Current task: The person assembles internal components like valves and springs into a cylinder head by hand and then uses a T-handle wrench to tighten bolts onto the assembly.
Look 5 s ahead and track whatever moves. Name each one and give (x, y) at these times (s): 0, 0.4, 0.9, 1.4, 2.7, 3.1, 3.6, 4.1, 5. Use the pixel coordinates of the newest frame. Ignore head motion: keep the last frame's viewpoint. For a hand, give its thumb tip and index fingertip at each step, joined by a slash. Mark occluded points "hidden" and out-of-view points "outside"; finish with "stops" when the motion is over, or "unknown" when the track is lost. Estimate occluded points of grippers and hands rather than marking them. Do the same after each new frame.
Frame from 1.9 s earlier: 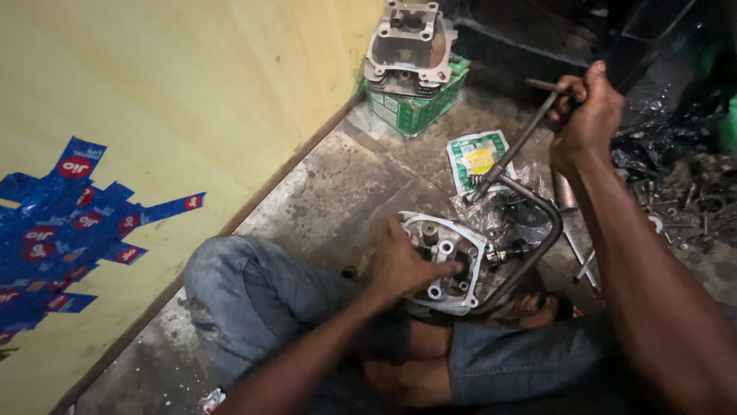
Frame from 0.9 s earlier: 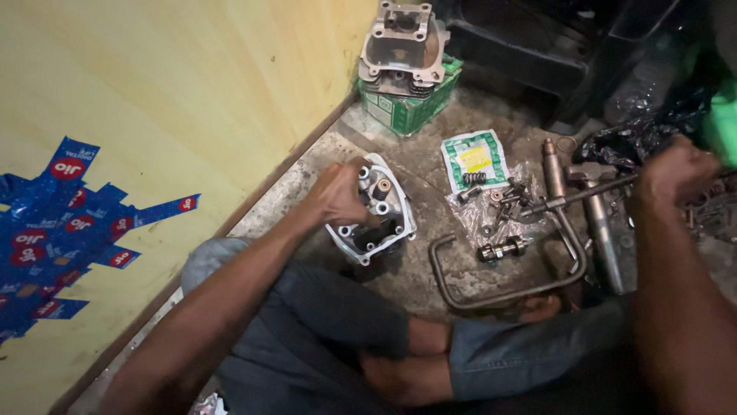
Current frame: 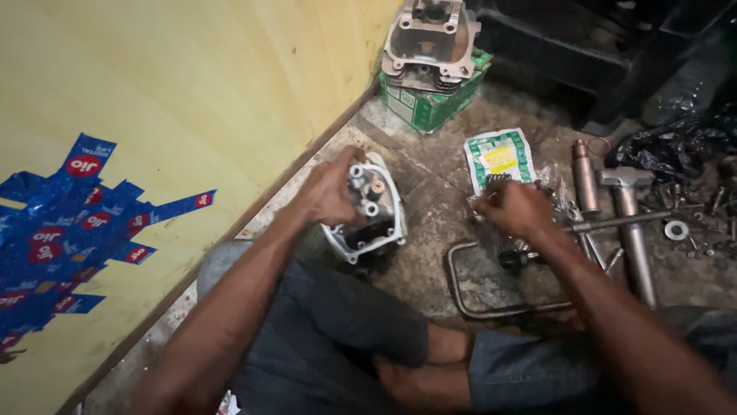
silver cylinder head: (365, 212) (387, 222) (393, 226) stops
coiled steel valve spring: (374, 193) (406, 208) (419, 209) (455, 197) (443, 196) (426, 211) (423, 211) (424, 203) (420, 211)
small round spring retainer: (378, 187) (411, 204) hidden hidden hidden hidden hidden hidden (427, 209)
left hand: (359, 221)/(360, 161) (389, 231)/(398, 175) (400, 240)/(407, 186) (397, 237)/(411, 183) (409, 170)/(411, 164) (408, 186)/(416, 175) (418, 200)/(422, 193) (434, 204)/(430, 199) (427, 230)/(429, 199)
right hand: (473, 208)/(485, 200) (414, 223)/(413, 196) (431, 219)/(428, 203) (450, 209)/(446, 192) (445, 206)/(441, 191) (424, 225)/(424, 211) (439, 225)/(426, 195) (437, 200)/(434, 197) (488, 203)/(487, 196)

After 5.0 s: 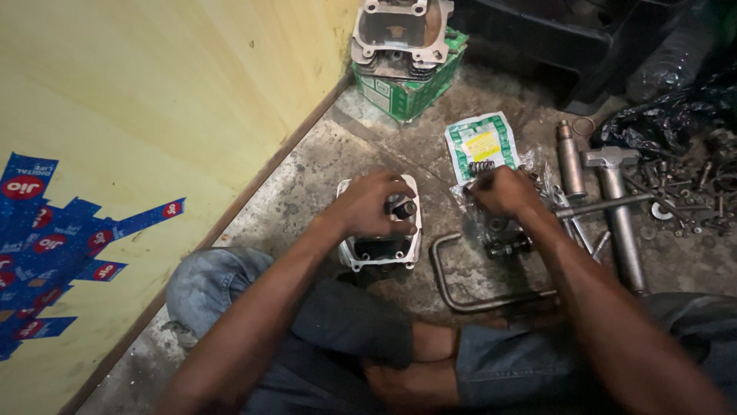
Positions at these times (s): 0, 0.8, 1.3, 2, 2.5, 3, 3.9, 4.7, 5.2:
silver cylinder head: (379, 226) (380, 226) (382, 226) (352, 212) (358, 219) stops
coiled steel valve spring: (403, 211) (399, 208) (402, 207) (365, 198) (380, 205) stops
small round spring retainer: (410, 207) hidden hidden (368, 194) (384, 201) (386, 202) (386, 201) hidden hidden
left hand: (410, 231)/(412, 197) (412, 223)/(408, 199) (401, 243)/(403, 187) (348, 221)/(360, 166) (373, 222)/(388, 187) (378, 231)/(388, 193) (387, 216)/(384, 198) stops
right hand: (475, 196)/(474, 188) (521, 172)/(536, 174) (510, 212)/(507, 202) (463, 206)/(467, 198) (412, 204)/(406, 199) (404, 198)/(402, 196) (401, 198)/(394, 196) (406, 200)/(400, 199) (393, 202)/(395, 200)

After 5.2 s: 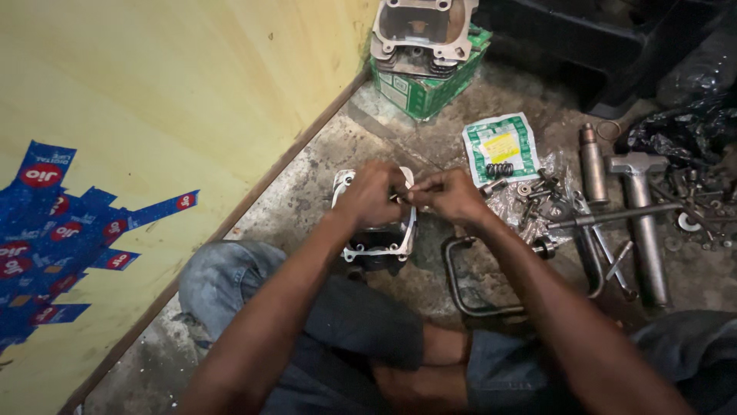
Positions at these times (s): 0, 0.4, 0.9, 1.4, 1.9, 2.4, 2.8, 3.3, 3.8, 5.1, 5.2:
coiled steel valve spring: (401, 199) (399, 199) (398, 198) (399, 198) (399, 198) (398, 199) (398, 198) (398, 198) (399, 199) (402, 181) (402, 181)
small round spring retainer: hidden hidden hidden hidden hidden hidden hidden hidden (403, 198) (426, 177) (424, 178)
left hand: (404, 208)/(400, 198) (407, 208)/(403, 194) (405, 209)/(402, 193) (406, 206)/(402, 193) (404, 210)/(401, 193) (404, 208)/(400, 194) (402, 209)/(398, 195) (406, 207)/(398, 193) (406, 205)/(403, 191) (423, 187)/(425, 174) (425, 185)/(428, 173)
right hand: (412, 200)/(413, 197) (410, 200)/(414, 195) (414, 198)/(413, 197) (413, 200)/(411, 197) (418, 199)/(408, 196) (421, 203)/(410, 200) (424, 203)/(412, 200) (416, 201)/(411, 194) (411, 200)/(406, 194) (438, 175)/(430, 181) (437, 175)/(430, 179)

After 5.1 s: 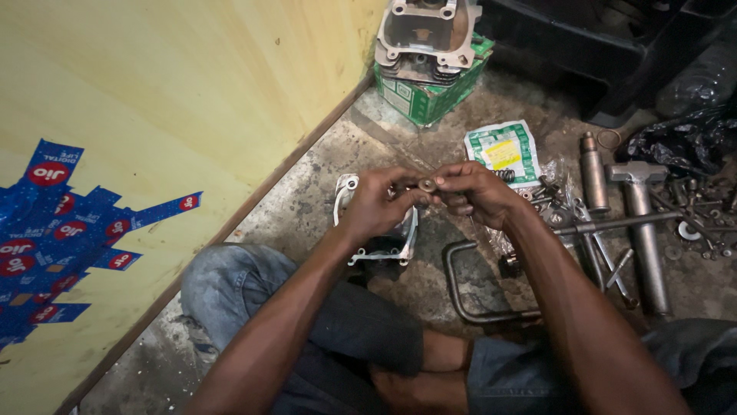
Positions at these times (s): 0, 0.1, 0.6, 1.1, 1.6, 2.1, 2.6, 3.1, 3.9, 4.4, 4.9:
small round spring retainer: (427, 184) (426, 185) (420, 181) (419, 187) (417, 185) (416, 184) (414, 182) (413, 184) (412, 188) (424, 175) (430, 174)
small green-handled screwdriver: hidden hidden hidden (457, 219) (453, 219) (454, 216) (455, 214) (443, 211) (454, 211) (469, 209) (477, 211)
left hand: (425, 194)/(427, 182) (427, 193)/(430, 180) (420, 191)/(422, 173) (413, 198)/(417, 178) (407, 198)/(424, 190) (404, 193)/(431, 184) (413, 197)/(414, 168) (404, 198)/(425, 188) (405, 201)/(411, 180) (407, 180)/(417, 161) (423, 183)/(432, 169)
right hand: (440, 183)/(432, 188) (438, 183)/(432, 186) (438, 179)/(430, 178) (433, 181)/(421, 184) (428, 188)/(419, 191) (430, 190)/(420, 189) (427, 189)/(417, 184) (429, 179)/(414, 182) (430, 183)/(417, 181) (435, 174)/(426, 165) (441, 173)/(437, 154)

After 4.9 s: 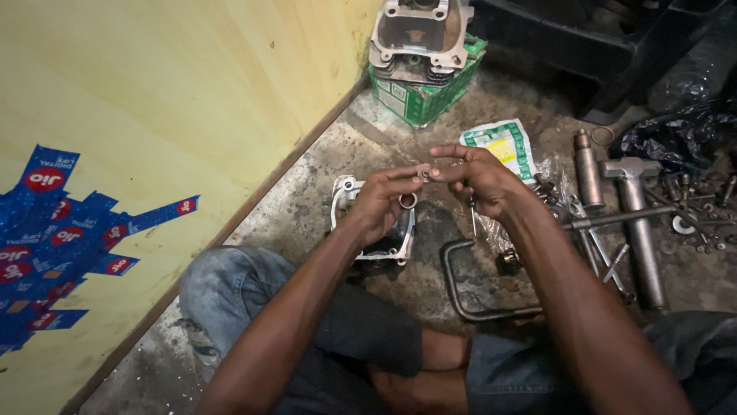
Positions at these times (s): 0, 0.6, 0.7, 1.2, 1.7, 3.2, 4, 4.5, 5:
coiled steel valve spring: (408, 199) (409, 217) (415, 223) (419, 229) (416, 232) (414, 234) (398, 221) hidden hidden
small round spring retainer: (425, 174) (431, 183) (440, 187) (446, 193) (445, 190) (447, 198) (425, 174) stops
small green-handled screwdriver: (472, 210) (463, 181) (464, 173) (469, 173) (469, 176) (459, 183) (465, 220) (455, 219) (452, 214)
left hand: (418, 183)/(427, 169) (423, 190)/(432, 190) (428, 190)/(437, 192) (436, 194)/(446, 199) (435, 195)/(445, 196) (430, 198)/(446, 198) (416, 177)/(427, 182) (419, 175)/(421, 171) (416, 177)/(415, 172)
right hand: (436, 172)/(431, 154) (503, 105)/(501, 136) (512, 104)/(501, 131) (508, 112)/(506, 139) (498, 117)/(505, 132) (455, 148)/(465, 161) (433, 184)/(426, 189) (435, 177)/(421, 183) (425, 174)/(424, 182)

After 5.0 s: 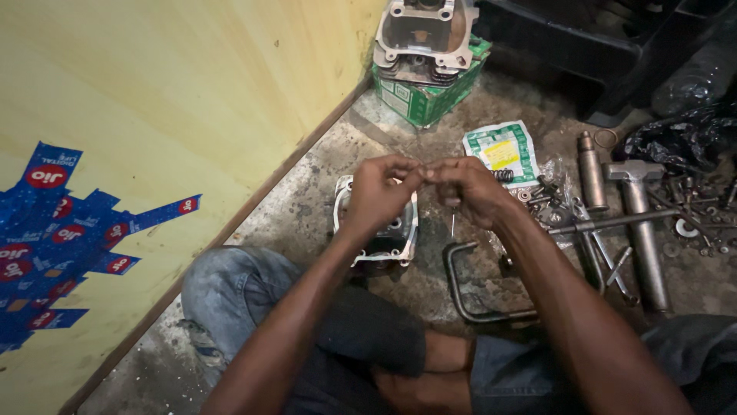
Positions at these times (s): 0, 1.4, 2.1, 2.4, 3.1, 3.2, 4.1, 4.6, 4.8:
small round spring retainer: (425, 173) (422, 196) (432, 200) (424, 195) (419, 176) stops
small green-handled screwdriver: (454, 214) (452, 228) (450, 230) (449, 228) hidden hidden hidden hidden hidden
left hand: (417, 177)/(416, 172) (426, 200)/(430, 183) (429, 206)/(430, 190) (428, 211)/(419, 186) (416, 181)/(417, 183) (413, 179)/(416, 182) (413, 183)/(420, 184) stops
right hand: (427, 174)/(426, 182) (430, 181)/(421, 187) (437, 184)/(428, 188) (435, 184)/(422, 190) (445, 167)/(439, 177) (441, 169)/(436, 174) (428, 175)/(422, 170) (434, 182)/(425, 174) (426, 178)/(422, 173)

